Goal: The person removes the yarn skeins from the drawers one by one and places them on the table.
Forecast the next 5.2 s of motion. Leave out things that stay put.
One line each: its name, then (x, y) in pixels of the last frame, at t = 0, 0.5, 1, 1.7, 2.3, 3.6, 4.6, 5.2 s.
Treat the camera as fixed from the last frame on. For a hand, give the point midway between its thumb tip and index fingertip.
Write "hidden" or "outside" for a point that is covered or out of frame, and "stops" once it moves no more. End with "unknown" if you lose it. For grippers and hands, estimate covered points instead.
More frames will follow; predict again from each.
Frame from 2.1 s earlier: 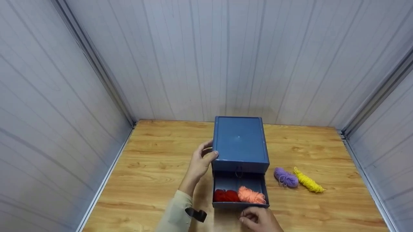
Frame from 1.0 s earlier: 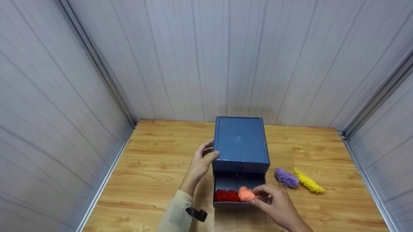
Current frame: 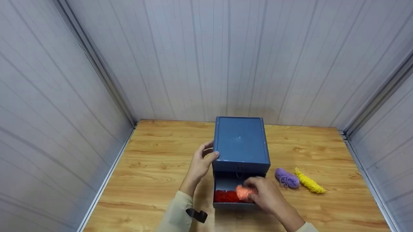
salmon orange yarn skein: (247, 194) (245, 194) (246, 191) (260, 185) (283, 182) (283, 193) (283, 194) (287, 195)
right hand: (244, 190) (238, 193) (242, 190) (256, 183) (279, 180) (280, 193) (279, 185) (267, 182)

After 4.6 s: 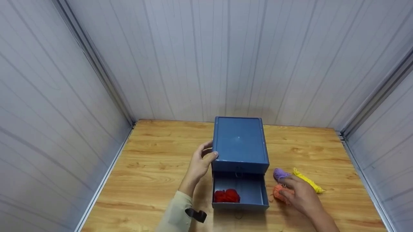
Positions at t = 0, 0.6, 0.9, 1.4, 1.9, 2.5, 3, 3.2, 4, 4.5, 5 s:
red yarn skein: (226, 196) (226, 196) (226, 196) (226, 196) (226, 196) (226, 196) (228, 197) (230, 195) (239, 190) (248, 186) (259, 182)
right hand: (278, 185) (265, 182) (257, 184) (241, 188) (233, 192) (226, 194) (230, 194) (232, 192) (241, 187) (252, 183) (263, 180)

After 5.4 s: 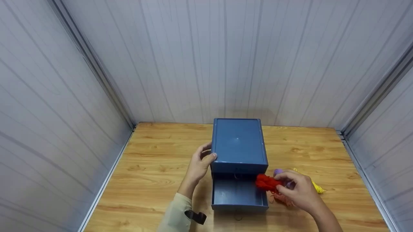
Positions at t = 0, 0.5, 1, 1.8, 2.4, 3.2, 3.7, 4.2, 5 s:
red yarn skein: (268, 184) (281, 185) (294, 189) (310, 196) stops
right hand: (274, 182) (285, 185) (298, 188) (314, 196) (315, 200) (307, 194) (289, 193) (276, 196) (259, 210)

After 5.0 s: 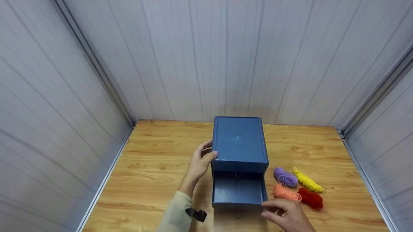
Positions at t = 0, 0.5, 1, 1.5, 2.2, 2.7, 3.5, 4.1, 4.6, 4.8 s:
blue plastic drawer: (239, 192) (239, 192) (239, 192) (240, 192) (240, 190) (239, 186) (239, 180) (239, 176) stops
right hand: (260, 208) (251, 214) (243, 216) (239, 218) (238, 211) (237, 204) (236, 190) (237, 182) (237, 183) (238, 185)

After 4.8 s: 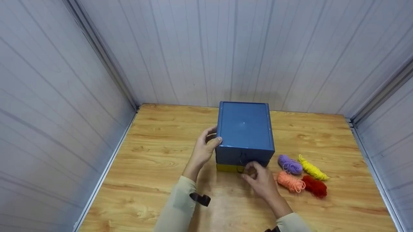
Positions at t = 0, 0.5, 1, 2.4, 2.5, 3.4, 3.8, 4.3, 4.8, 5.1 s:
yellow plastic drawer: (239, 168) (241, 168) (241, 168) (242, 177) (241, 178) (242, 183) stops
right hand: (242, 171) (239, 175) (238, 175) (240, 192) (241, 193) (239, 205) (240, 206) (248, 197) (250, 186) (251, 186)

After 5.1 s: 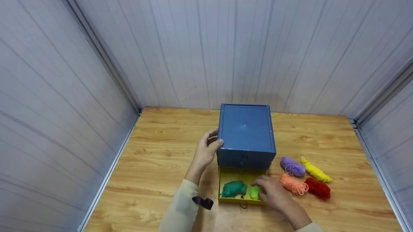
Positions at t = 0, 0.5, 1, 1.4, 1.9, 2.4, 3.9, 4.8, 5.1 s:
lime green yarn ball: (256, 192) (255, 193) (250, 193) (250, 193) (252, 189) (262, 186) (290, 200) stops
right hand: (253, 188) (252, 189) (245, 189) (244, 189) (246, 187) (256, 185) (285, 197) (283, 192) (275, 188)

